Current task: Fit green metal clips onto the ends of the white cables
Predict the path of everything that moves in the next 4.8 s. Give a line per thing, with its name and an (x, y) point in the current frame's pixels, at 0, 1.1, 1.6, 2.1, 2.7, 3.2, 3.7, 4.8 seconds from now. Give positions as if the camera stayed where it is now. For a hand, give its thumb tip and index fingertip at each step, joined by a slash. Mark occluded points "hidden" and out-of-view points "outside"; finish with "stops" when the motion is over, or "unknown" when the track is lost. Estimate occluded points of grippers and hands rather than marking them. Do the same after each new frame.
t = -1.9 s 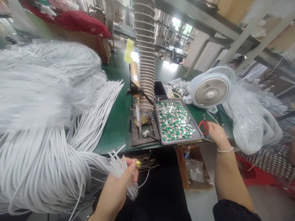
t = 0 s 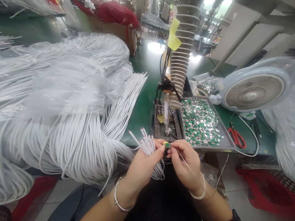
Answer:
bunch of white cables: (147, 146) (148, 142) (151, 140) (152, 138) (152, 137) stops
green metal clip: (167, 145) (166, 139) (167, 137) (168, 135) (168, 133) stops
thin solder wire: (187, 165) (185, 171) (188, 165) (186, 161) (186, 160) (185, 158) stops
left hand: (165, 147)/(162, 153) (162, 140)/(161, 146) (164, 138)/(164, 140) (165, 136)/(166, 136) (166, 135)/(167, 137) (166, 133)/(167, 132) stops
right hand: (173, 150)/(170, 148) (168, 159)/(161, 159) (175, 151)/(173, 145) (175, 148)/(170, 142) (175, 146)/(170, 141) (174, 144)/(169, 138) stops

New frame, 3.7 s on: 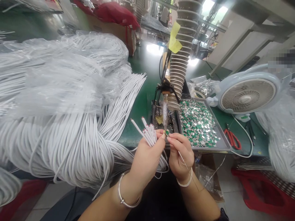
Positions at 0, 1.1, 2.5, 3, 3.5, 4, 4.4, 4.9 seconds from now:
bunch of white cables: (149, 136) (150, 136) (149, 142) (150, 136) (150, 132) (149, 132) (149, 136) (151, 132)
green metal clip: (167, 133) (167, 133) (164, 140) (163, 133) (164, 130) (164, 129) (163, 132) (164, 129)
thin solder wire: (183, 160) (182, 159) (182, 159) (187, 152) (186, 151) stops
left hand: (164, 135)/(165, 133) (164, 136)/(166, 134) (162, 143)/(162, 149) (162, 136)/(163, 141) (163, 133)/(164, 137) (164, 132)/(163, 137) (162, 136)/(162, 140) (164, 132)/(164, 136)

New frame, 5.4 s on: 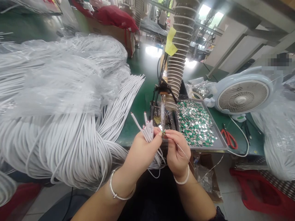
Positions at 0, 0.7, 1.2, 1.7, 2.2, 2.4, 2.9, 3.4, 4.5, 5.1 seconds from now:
bunch of white cables: (147, 132) (147, 137) (147, 150) (145, 153) (142, 157) (145, 156) (143, 152) (144, 152) (150, 157) (147, 153)
green metal clip: (162, 129) (161, 133) (165, 148) (168, 150) (181, 185) (178, 186) stops
green metal clip: hidden hidden hidden hidden hidden hidden (185, 129) (179, 142) (166, 156) (165, 148)
thin solder wire: (181, 149) (182, 154) (182, 159) (187, 164) (206, 158) (208, 151) (198, 143) (197, 155) (185, 163) (183, 162)
left hand: (161, 133)/(161, 137) (160, 137)/(160, 141) (162, 148)/(162, 156) (160, 150)/(162, 152) (156, 155)/(156, 166) (159, 157)/(158, 162) (158, 153)/(158, 153) (159, 150)/(160, 153) (165, 154)/(165, 157) (162, 150)/(162, 150)
right hand: (171, 140)/(164, 137) (169, 144)/(163, 141) (170, 147)/(164, 146) (171, 149)/(168, 151) (197, 149)/(191, 145) (195, 133)/(189, 131) (187, 128)/(185, 128) (181, 141)/(179, 142) (166, 151)/(167, 154) (169, 147)/(167, 148)

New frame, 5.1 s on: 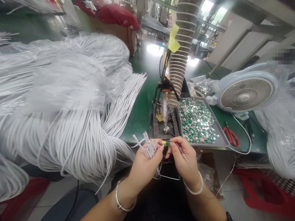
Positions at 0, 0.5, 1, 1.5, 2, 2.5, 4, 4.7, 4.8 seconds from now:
bunch of white cables: (149, 149) (148, 146) (149, 138) (149, 135) (149, 132) (150, 132) (151, 136) (151, 128) (151, 127)
green metal clip: (167, 144) (166, 142) (166, 137) (167, 132) (167, 130) (167, 129) (165, 134) (164, 127) (165, 127)
thin solder wire: (185, 158) (181, 153) (185, 154) (183, 152) (183, 150) (184, 151) (179, 151) (183, 145) (183, 145)
left hand: (164, 146)/(165, 146) (162, 144)/(163, 143) (163, 137)/(164, 138) (164, 135)/(165, 134) (164, 131)/(165, 131) (164, 131)/(165, 131) (164, 138)/(163, 143) (164, 131)/(163, 135) (165, 131)/(163, 134)
right hand: (171, 144)/(169, 144) (173, 146)/(169, 141) (175, 147)/(172, 142) (173, 143)/(169, 138) (173, 139)/(168, 134) (172, 138)/(168, 134) (172, 141)/(167, 138) (174, 138)/(168, 135) (174, 138)/(168, 135)

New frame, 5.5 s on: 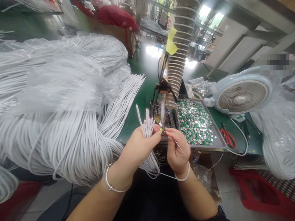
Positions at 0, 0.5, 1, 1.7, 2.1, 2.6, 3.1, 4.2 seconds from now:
bunch of white cables: (147, 128) (148, 133) (143, 149) (146, 151) (144, 145) (148, 144) (150, 147) (147, 144)
green metal clip: (162, 128) (162, 132) (162, 149) (178, 177) (177, 176) hidden hidden hidden
green metal clip: hidden hidden hidden (184, 128) (181, 137) (163, 144) (165, 144) (163, 141)
thin solder wire: (180, 147) (180, 152) (185, 162) (198, 140) (200, 143) (181, 152) (183, 151) (178, 154)
left hand: (162, 132)/(160, 136) (162, 136)/(159, 141) (158, 146)/(160, 152) (157, 152)/(157, 153) (156, 144)/(158, 147) (160, 142)/(162, 142) (163, 146)/(164, 148) (161, 143)/(162, 142)
right hand: (170, 138)/(164, 135) (171, 143)/(164, 140) (174, 150)/(168, 146) (187, 128)/(184, 130) (183, 134)/(181, 133) (167, 143)/(165, 145) (168, 141)/(166, 143) (169, 143)/(166, 142)

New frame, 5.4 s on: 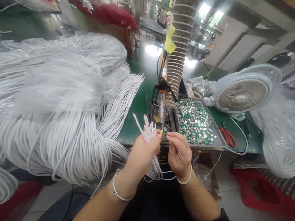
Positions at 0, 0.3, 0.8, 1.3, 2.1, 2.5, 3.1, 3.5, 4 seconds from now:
green metal clip: (165, 133) (165, 132) (165, 130) (164, 133) (163, 139) (164, 133) stops
thin solder wire: (181, 154) (180, 154) (181, 152) (180, 153) (181, 154) (182, 148) (182, 145) (174, 144) (180, 146)
left hand: (164, 134)/(163, 134) (164, 133)/(163, 133) (162, 131)/(162, 131) (162, 133)/(162, 134) (160, 138)/(161, 142) (161, 132)/(160, 137) (160, 131)/(161, 134) (159, 134)/(159, 138) (161, 137)/(160, 141)
right hand: (171, 143)/(166, 138) (171, 141)/(165, 137) (170, 140)/(165, 135) (170, 142)/(165, 137) (165, 141)/(164, 142) (166, 135)/(164, 136) (166, 134)/(164, 134) (168, 136)/(163, 137) (173, 139)/(168, 132)

